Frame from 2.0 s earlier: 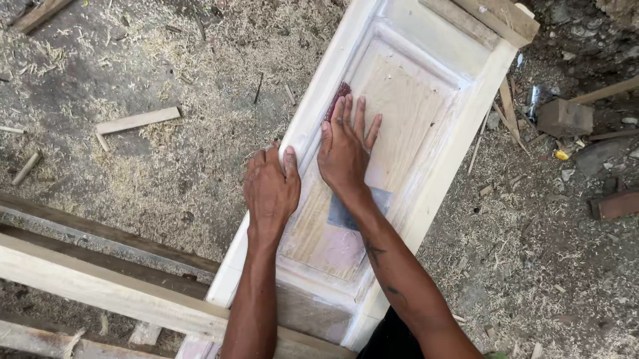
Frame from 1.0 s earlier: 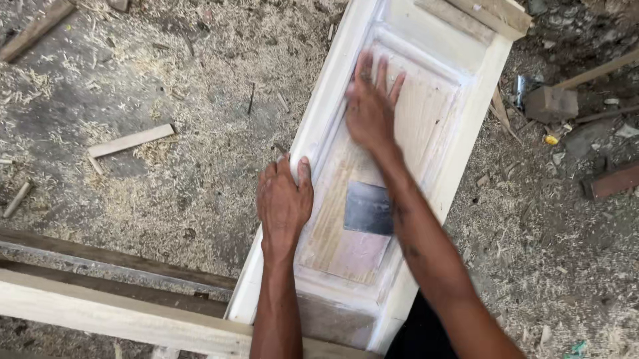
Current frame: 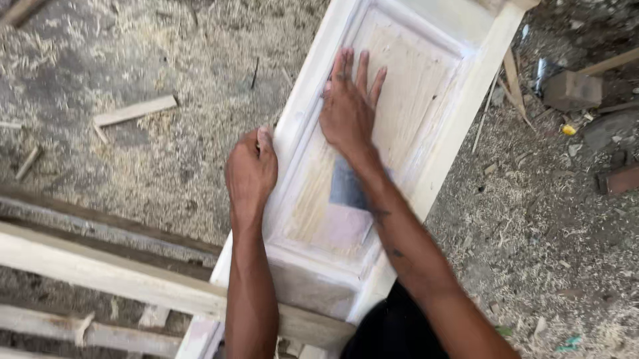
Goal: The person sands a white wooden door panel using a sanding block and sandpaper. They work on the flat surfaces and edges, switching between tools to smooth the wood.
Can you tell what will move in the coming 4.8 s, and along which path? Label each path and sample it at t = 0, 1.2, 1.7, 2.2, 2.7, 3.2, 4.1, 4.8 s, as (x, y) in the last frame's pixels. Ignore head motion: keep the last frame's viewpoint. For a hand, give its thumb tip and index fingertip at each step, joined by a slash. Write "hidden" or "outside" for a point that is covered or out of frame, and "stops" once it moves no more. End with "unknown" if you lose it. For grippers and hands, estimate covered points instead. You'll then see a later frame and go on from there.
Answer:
folded red sandpaper: hidden (281, 171) (279, 166) (277, 162) (275, 157) hidden hidden (341, 108)
left hand: (263, 133)/(265, 145) (252, 133)/(253, 154) (237, 138)/(238, 155) (233, 137)/(235, 153) (228, 129)/(231, 146) (231, 122)/(234, 139) (238, 138)/(237, 156) (251, 151)/(246, 161)
right hand: (326, 87)/(343, 52) (280, 172)/(293, 139) (265, 162)/(284, 132) (279, 135)/(294, 102) (279, 138)/(297, 104) (283, 131)/(303, 99) (334, 43)/(352, 7) (319, 118)/(331, 88)

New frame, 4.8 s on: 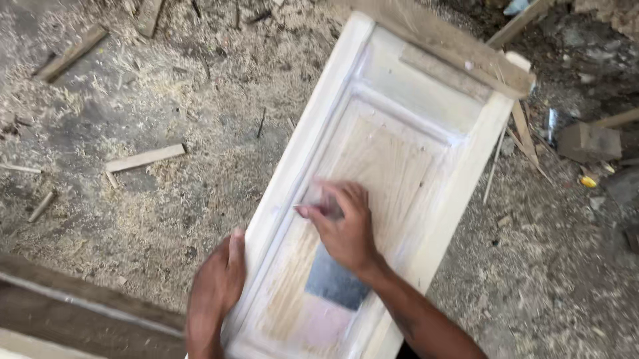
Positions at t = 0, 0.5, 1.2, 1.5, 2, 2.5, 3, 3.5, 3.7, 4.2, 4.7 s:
folded red sandpaper: (326, 203) (459, 222) (449, 151) (414, 121) (404, 110) (399, 109) (408, 115) (406, 111) (401, 110) stops
left hand: (235, 232)/(234, 231) (365, 159)/(315, 134) (327, 184)/(295, 166) (323, 197)/(292, 182) (309, 216)/(282, 203) (312, 221)/(285, 202) (308, 221)/(281, 203) (308, 221)/(282, 206) stops
right hand: (303, 211)/(317, 183) (458, 230)/(457, 219) (436, 150)/(444, 142) (398, 121)/(403, 105) (396, 114)/(398, 99) (393, 113)/(396, 95) (389, 114)/(401, 109) (388, 111)/(400, 106) (385, 110)/(397, 106) (383, 104)/(394, 101) (386, 101)/(396, 99)

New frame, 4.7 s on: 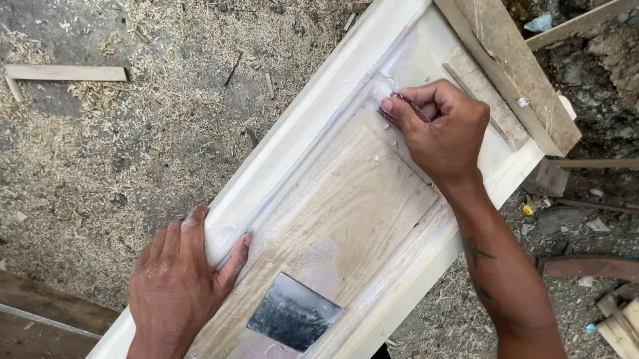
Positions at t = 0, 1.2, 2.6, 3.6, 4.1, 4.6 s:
folded red sandpaper: (402, 109) (389, 103) (408, 108) (484, 196) (479, 210) (372, 269)
left hand: (243, 240)/(198, 216) (239, 241)/(197, 217) (240, 240)/(198, 211) (228, 237)/(187, 215) (251, 229)/(210, 205) unknown
right hand: (386, 92)/(399, 94) (372, 95)/(390, 94) (403, 117)/(412, 130) (468, 187)/(477, 179) (478, 199)/(484, 201) (356, 264)/(359, 264)

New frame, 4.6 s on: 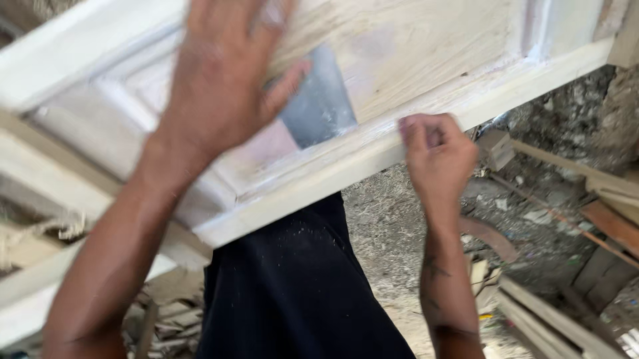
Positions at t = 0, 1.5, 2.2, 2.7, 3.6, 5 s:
folded red sandpaper: (419, 130) (159, 240) (180, 261) (247, 185) (311, 70) (302, 149)
right hand: (405, 121)/(406, 123) (160, 242)/(151, 239) (181, 262)/(173, 260) (241, 194)/(237, 182) (294, 55)/(301, 44) (310, 136)/(294, 118)

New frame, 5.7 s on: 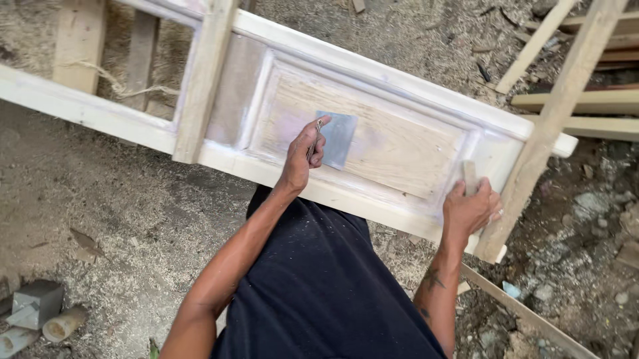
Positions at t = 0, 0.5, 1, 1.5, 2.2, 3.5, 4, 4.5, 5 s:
folded red sandpaper: (315, 142) (249, 132) (135, 166) (112, 171) (128, 117) (123, 115) (143, 118) (156, 112) (153, 107)
short wooden sanding stick: (470, 189) (273, 162) (203, 170) (196, 170) (205, 161) (184, 172) (198, 175) (213, 175) (211, 171)
left hand: (311, 129)/(328, 118) (238, 139)/(234, 114) (141, 175)/(137, 155) (107, 168)/(116, 155) (126, 108)/(131, 108) (138, 109)/(146, 108) (151, 113)/(161, 107) (181, 82)/(191, 76) (187, 76)/(195, 79)
right hand: (461, 185)/(489, 181) (263, 176)/(258, 162) (161, 190)/(161, 174) (125, 176)/(138, 163) (116, 127)/(128, 138) (100, 127)/(122, 107) (125, 119)/(148, 117) (142, 118)/(156, 123) (139, 113)/(157, 113)

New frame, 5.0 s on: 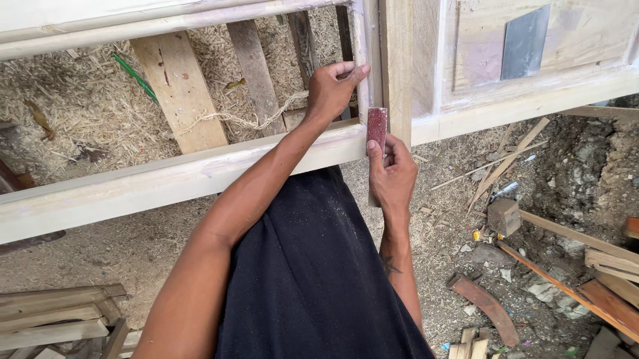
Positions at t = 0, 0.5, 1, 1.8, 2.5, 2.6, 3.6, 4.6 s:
folded red sandpaper: (376, 129) (364, 61) (354, 28) (354, 19) (357, 44) (354, 47) (334, 43) (349, 100)
short wooden sanding stick: (375, 158) (370, 77) (363, 41) (358, 23) (361, 47) (358, 51) (351, 76) (461, 91)
left hand: (366, 69)/(360, 67) (361, 60)/(359, 56) (367, 45)/(361, 46) (360, 28)/(357, 29) (363, 53)/(355, 53) (362, 57)/(354, 55) (340, 42)/(335, 40) (340, 88)/(344, 92)
right hand: (370, 142)/(378, 133) (364, 79)/(376, 66) (357, 66)/(369, 48) (352, 51)/(363, 29) (360, 68)/(366, 54) (359, 75)/(364, 60) (345, 110)/(358, 83) (353, 98)/(346, 82)

